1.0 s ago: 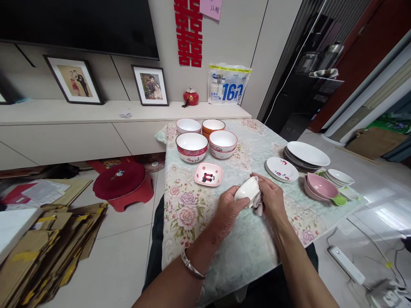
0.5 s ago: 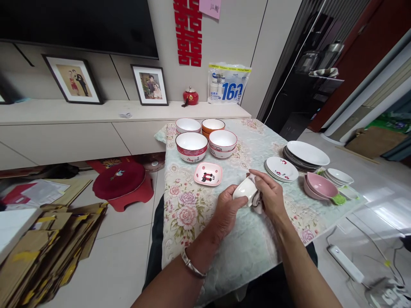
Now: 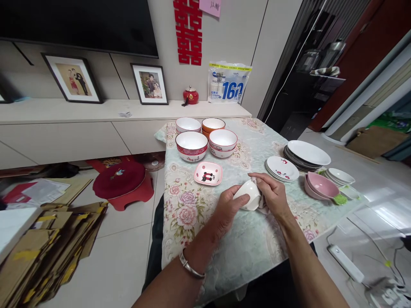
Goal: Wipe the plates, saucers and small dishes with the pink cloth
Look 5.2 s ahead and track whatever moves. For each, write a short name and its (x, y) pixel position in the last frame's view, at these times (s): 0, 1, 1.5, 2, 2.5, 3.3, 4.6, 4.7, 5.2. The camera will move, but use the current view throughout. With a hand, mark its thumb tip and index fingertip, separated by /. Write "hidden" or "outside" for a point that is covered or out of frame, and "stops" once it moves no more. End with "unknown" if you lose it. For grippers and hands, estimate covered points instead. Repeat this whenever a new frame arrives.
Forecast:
cream square dish with red-scarf bear: (248, 195) (240, 192) (248, 191) (247, 193) (245, 193) (240, 193) (242, 183) stops
pink cloth: (262, 203) (260, 202) (259, 201) (265, 214) (263, 214) (239, 189) (243, 199) (241, 195) (237, 196)
left hand: (250, 196)/(250, 191) (252, 196)/(250, 189) (254, 206)/(258, 200) (246, 209)/(258, 207) (250, 203)/(243, 182) (246, 207)/(245, 183) unknown
right hand: (257, 179)/(249, 176) (249, 190)/(241, 179) (260, 177)/(252, 178) (256, 191)/(254, 193) (256, 189)/(252, 182) (244, 194)/(236, 190) (239, 202)/(234, 195) (242, 199)/(238, 194) (239, 201)/(234, 196)

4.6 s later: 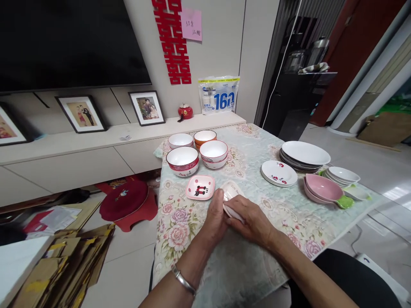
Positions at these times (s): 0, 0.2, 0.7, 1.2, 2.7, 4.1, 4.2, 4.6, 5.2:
cream square dish with red-scarf bear: (232, 196) (232, 195) (229, 195) (230, 193) (230, 201) (234, 199) (236, 201) (239, 204) (239, 207)
pink cloth: (232, 213) (232, 209) (227, 209) (232, 209) (251, 217) (259, 199) (266, 193) (256, 201) (247, 199)
right hand: (229, 217)/(223, 209) (233, 213)/(228, 207) (230, 215)/(224, 210) (231, 213)/(225, 208) (242, 202)/(240, 203) (261, 176)/(257, 175) (273, 172)/(272, 168) (255, 180)/(247, 176) (242, 196)/(240, 194)

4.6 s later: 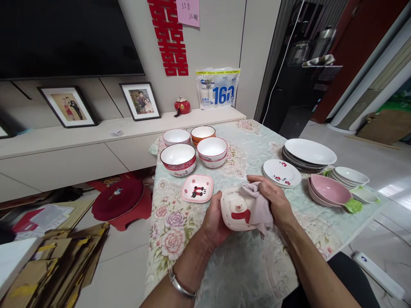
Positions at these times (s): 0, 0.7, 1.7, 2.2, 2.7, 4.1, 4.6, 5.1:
cream square dish with red-scarf bear: (240, 209) (240, 211) (238, 214) (239, 213) hidden (234, 199) (269, 173) (281, 168)
pink cloth: (259, 206) (249, 202) (239, 204) (243, 201) (238, 213) (261, 209) stops
right hand: (258, 183)/(249, 178) (243, 199)/(241, 196) (240, 203)/(234, 202) (248, 200)/(245, 202) (239, 214)/(233, 214) (250, 194)/(244, 194) (281, 179)/(277, 179) (295, 177)/(295, 166)

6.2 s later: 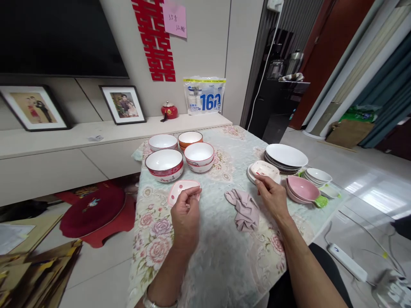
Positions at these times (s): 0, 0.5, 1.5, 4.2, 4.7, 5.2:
pink square cartoon dish: (183, 192) (186, 195) (225, 211) hidden (216, 204) (213, 203)
pink cloth: (244, 210) (241, 210) (234, 202) (229, 220) (224, 223) (230, 205)
left hand: (196, 195)/(198, 189) (183, 198)/(178, 187) (217, 214)/(215, 200) unknown
right hand: (258, 181)/(255, 177) (240, 192)/(239, 188) (227, 203)/(223, 198) (233, 218)/(220, 223) (222, 223)/(208, 213) (232, 209)/(224, 208)

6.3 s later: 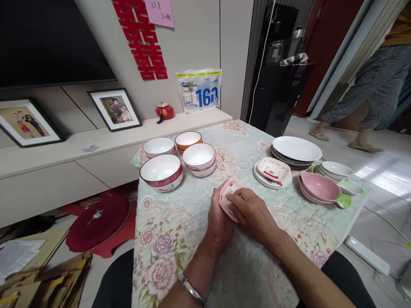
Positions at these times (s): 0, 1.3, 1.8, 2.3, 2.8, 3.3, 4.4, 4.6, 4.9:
pink square cartoon dish: (232, 198) hidden (229, 210) (233, 200) (237, 206) (228, 197) (237, 200) (234, 206) (229, 199)
pink cloth: (231, 200) (253, 213) (219, 195) (252, 204) (248, 198) (244, 191) (241, 181) (231, 189) (241, 183)
right hand: (235, 204)/(227, 201) (244, 183)/(240, 179) (225, 195)/(216, 190) (243, 185)/(242, 191) (238, 188)/(224, 184) (238, 187)/(240, 193) (239, 184)/(235, 180) (235, 189)/(226, 183) (236, 185)/(237, 188)

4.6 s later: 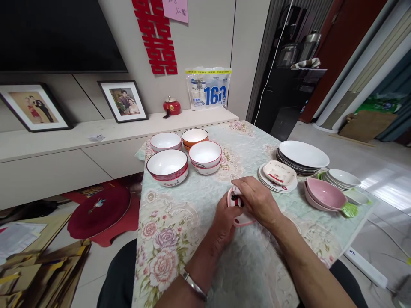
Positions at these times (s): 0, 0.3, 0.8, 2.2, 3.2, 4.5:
pink square cartoon dish: (240, 206) (234, 198) (239, 206) (236, 203) (233, 199) (233, 200)
pink cloth: (237, 189) (246, 184) (237, 188) (236, 189) (239, 207) (233, 193)
left hand: (245, 208)/(243, 195) (239, 208)/(234, 188) (237, 192)/(241, 188) (228, 187)/(241, 185) (224, 188)/(233, 182) (223, 190)/(229, 182)
right hand: (241, 189)/(232, 182) (241, 185)/(242, 189) (240, 188)/(234, 182) (237, 190)/(234, 192) (238, 205)/(233, 210) (238, 196)/(235, 197)

